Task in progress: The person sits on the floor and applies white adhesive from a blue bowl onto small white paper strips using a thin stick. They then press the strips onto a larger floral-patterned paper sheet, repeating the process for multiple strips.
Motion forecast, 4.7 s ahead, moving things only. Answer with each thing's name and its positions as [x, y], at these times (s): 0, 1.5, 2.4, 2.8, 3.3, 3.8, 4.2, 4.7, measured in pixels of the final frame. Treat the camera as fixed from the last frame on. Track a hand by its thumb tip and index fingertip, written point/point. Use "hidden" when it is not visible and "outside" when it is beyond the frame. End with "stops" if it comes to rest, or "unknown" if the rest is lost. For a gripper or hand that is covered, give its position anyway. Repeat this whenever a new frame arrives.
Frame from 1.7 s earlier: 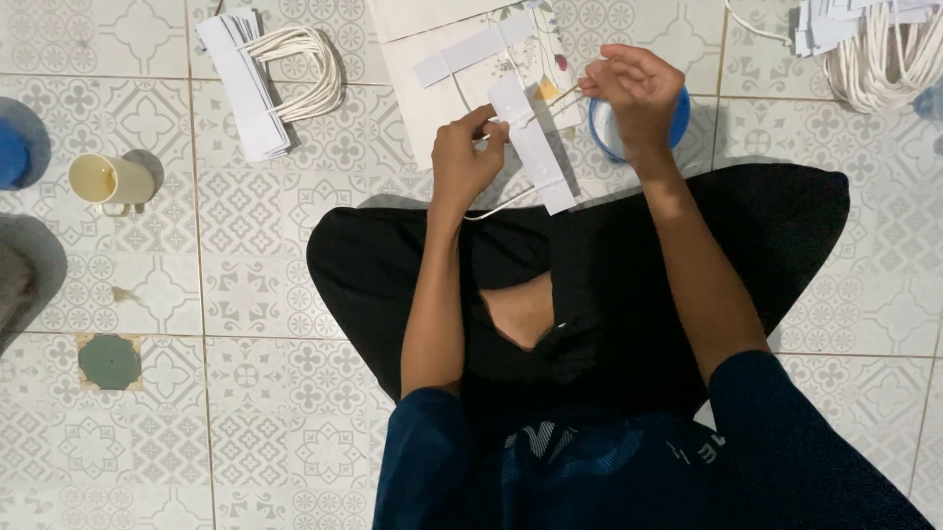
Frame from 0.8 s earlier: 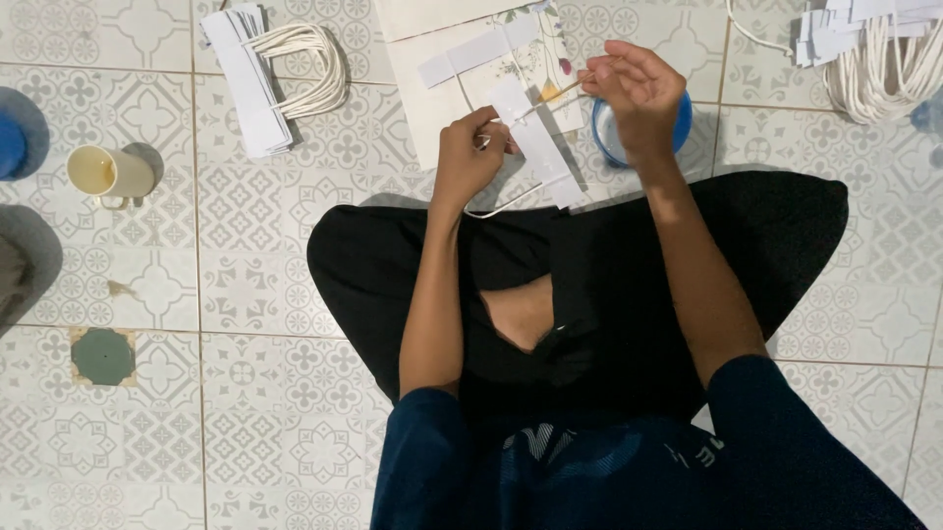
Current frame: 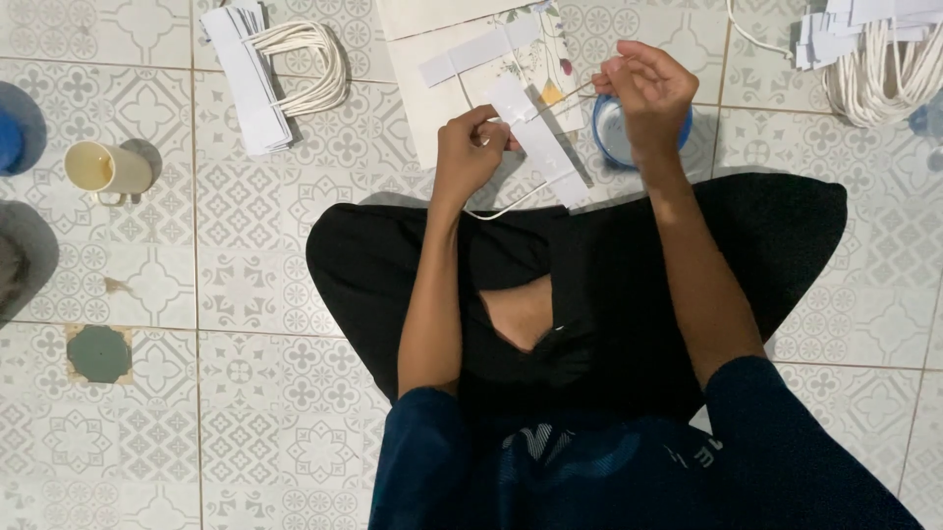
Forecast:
right hand: [610, 66]/[618, 46] [599, 64]/[606, 41] [598, 64]/[603, 41] stops

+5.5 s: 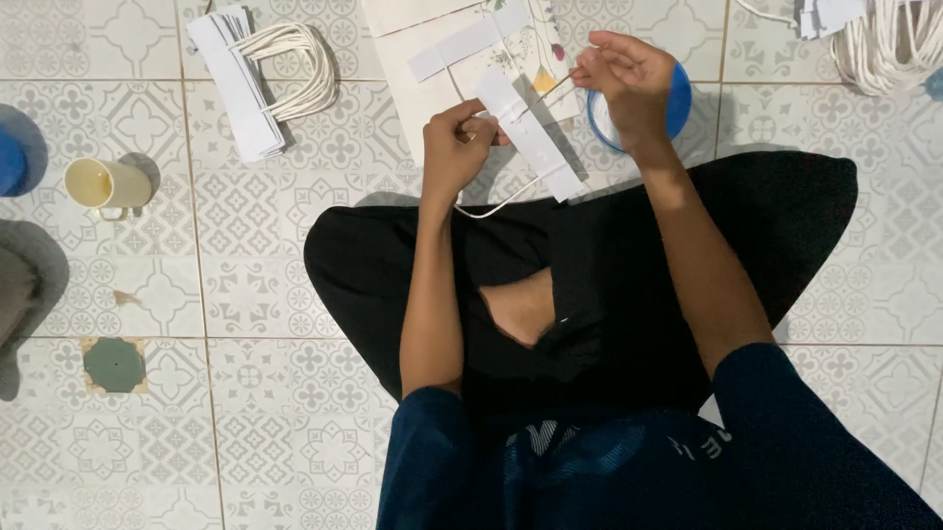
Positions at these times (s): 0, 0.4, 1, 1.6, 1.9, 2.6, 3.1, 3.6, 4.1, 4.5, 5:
thin wooden glue stick: [556, 88] [555, 95] [557, 92] [559, 100] [558, 93] [558, 105] [560, 108] [562, 114] [562, 117] [563, 123] [567, 126]
white paper strip with cord handle: [528, 137] [527, 134] [528, 135] [529, 136] [530, 138] [526, 138] [524, 137] [520, 132] [511, 125] [502, 124] [501, 123]
left hand: [489, 127]/[497, 109] [490, 123]/[498, 107] [492, 126]/[499, 109] [490, 126]/[497, 108] [494, 128]/[500, 112] [489, 126]/[496, 111] [486, 125]/[492, 110] [480, 123]/[480, 108] [470, 122]/[472, 105] [463, 120]/[467, 105] [461, 120]/[462, 105]
right hand: [586, 57]/[590, 36] [584, 61]/[586, 40] [588, 61]/[591, 39] [589, 66]/[592, 43] [591, 62]/[594, 39] [586, 71]/[588, 49] [588, 74]/[589, 52] [590, 79]/[591, 55] [588, 82]/[589, 59] stops

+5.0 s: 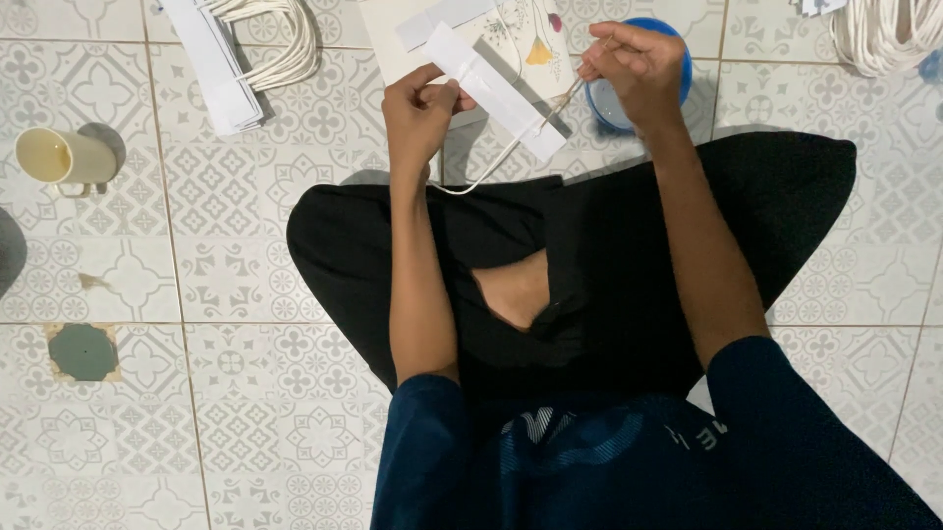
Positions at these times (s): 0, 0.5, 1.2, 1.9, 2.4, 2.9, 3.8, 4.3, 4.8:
thin wooden glue stick: [566, 97] [550, 78] [554, 50] [558, 80] [558, 77] [560, 89] [563, 83] [566, 86] [621, 63]
white paper strip with cord handle: [495, 93] [507, 99] [526, 109] [515, 108] [511, 103] [509, 98] [506, 97] [501, 94] [492, 84]
left hand: [451, 89]/[452, 71] [466, 92]/[472, 78] [489, 99]/[492, 81] [474, 94]/[477, 77] [471, 95]/[475, 77] [468, 93]/[472, 78] [464, 90]/[467, 71] [461, 87]/[461, 69] [447, 86]/[447, 72]
right hand: [592, 50]/[592, 27] [584, 45]/[588, 15] [587, 23]/outside [586, 43]/[589, 18] [588, 43]/[593, 14] [592, 43]/[592, 21] [593, 37]/[594, 20] [592, 42]/[593, 25] [659, 18]/[659, 6]

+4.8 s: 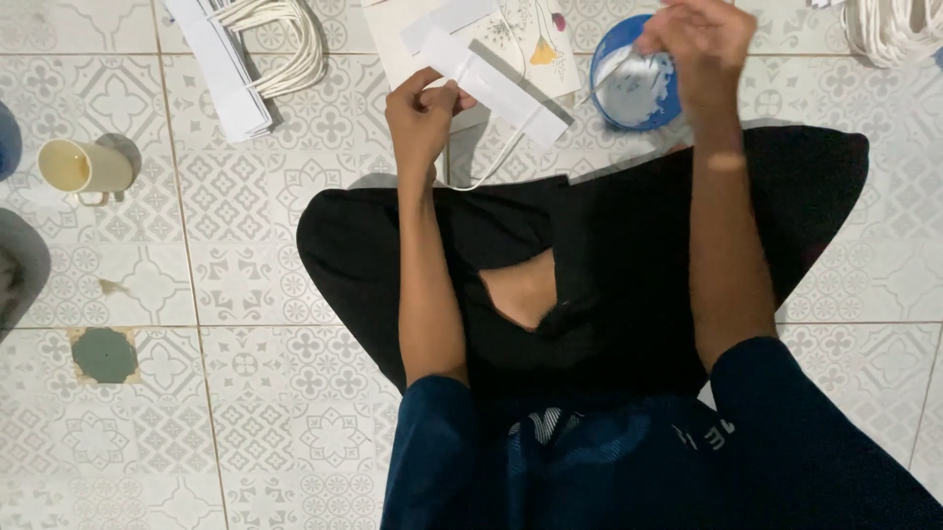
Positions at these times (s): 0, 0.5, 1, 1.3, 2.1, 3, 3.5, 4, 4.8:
thin wooden glue stick: [622, 62] [671, 56] stops
white paper strip with cord handle: [494, 87] [506, 32] outside [726, 2] [716, 2] [516, 105] [498, 76] [486, 69] [503, 85]
floral-patterned paper bag: [460, 32] [460, 32] [460, 32] [460, 32] [460, 32] outside outside [428, 6] [443, 32]
left hand: [449, 90]/[449, 76] [453, 70]/[455, 65] [450, 133]/[442, 110] [457, 134]/[460, 71] [476, 127]/[478, 73] [447, 54]/[446, 50] [457, 53]/[457, 47] [463, 64]/[455, 66] [473, 88]/[466, 88]
right hand: [659, 16]/[658, 4] [613, 57]/[598, 56] [673, 22]/[652, 19] outside/[691, 5] [696, 4]/outside [538, 178]/[532, 181] [509, 141]/[522, 151] [485, 120]/[501, 133] [540, 111]/[547, 104]

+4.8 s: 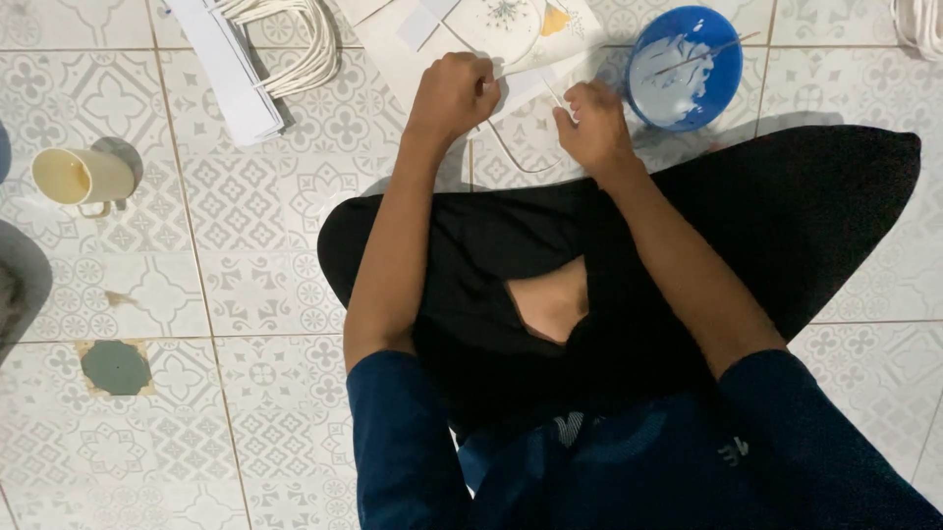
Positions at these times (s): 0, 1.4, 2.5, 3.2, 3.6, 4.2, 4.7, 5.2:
white paper strip with cord handle: [523, 88] [526, 87] [520, 167] stops
white paper strip with cord handle: [438, 7] [438, 7] [438, 7] [438, 7] [438, 7] [438, 7] outside outside
floral-patterned paper bag: [457, 26] [461, 30] outside stops
left hand: [490, 90]/[482, 89] [491, 86]/[480, 90] [442, 123]/[453, 78] [439, 125]/[449, 76] [432, 124]/[447, 75] [432, 118]/[441, 71] [455, 61]/[446, 115] [475, 57]/[494, 29]
right hand: [561, 111]/[569, 104] [566, 108]/[569, 113] [456, 172]/[452, 123] [450, 165]/[454, 124] [527, 106]/[539, 61] [447, 107]/[442, 96] [555, 8]/[539, 1] [703, 18]/[700, 7]

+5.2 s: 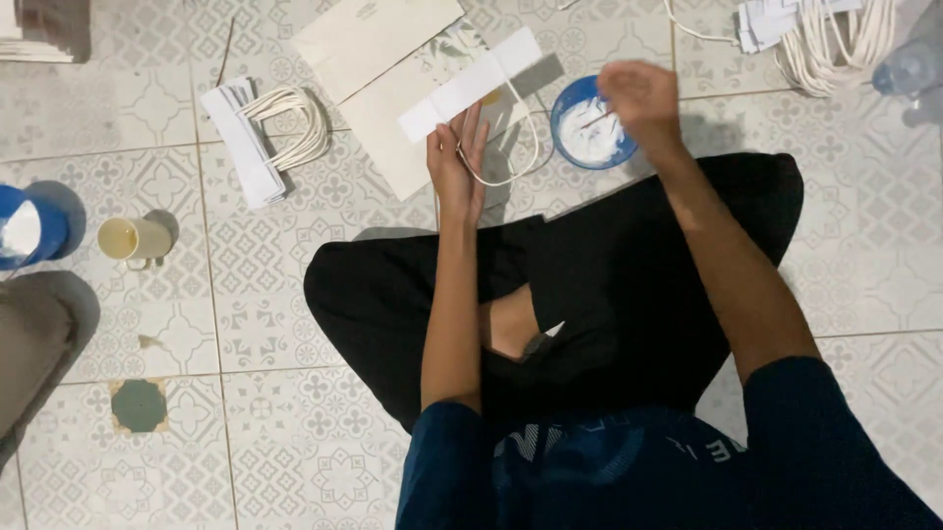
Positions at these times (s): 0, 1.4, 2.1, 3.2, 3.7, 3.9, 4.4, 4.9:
thin wooden glue stick: [600, 119] [606, 115] [675, 65] [574, 107] [577, 105] stops
white paper strip with cord handle: [470, 84] [542, 101] [517, 99] [567, 109] stops
left hand: [437, 125]/[454, 109] [511, 137]/[521, 132] [483, 134]/[491, 131] [547, 138]/[548, 122] stops
right hand: [602, 84]/[599, 77] [639, 92]/[623, 96] [703, 61]/[699, 52] [609, 87]/[609, 82] [613, 88]/[612, 80] [614, 88]/[615, 80] [618, 86]/[620, 75] [622, 85]/[629, 71]

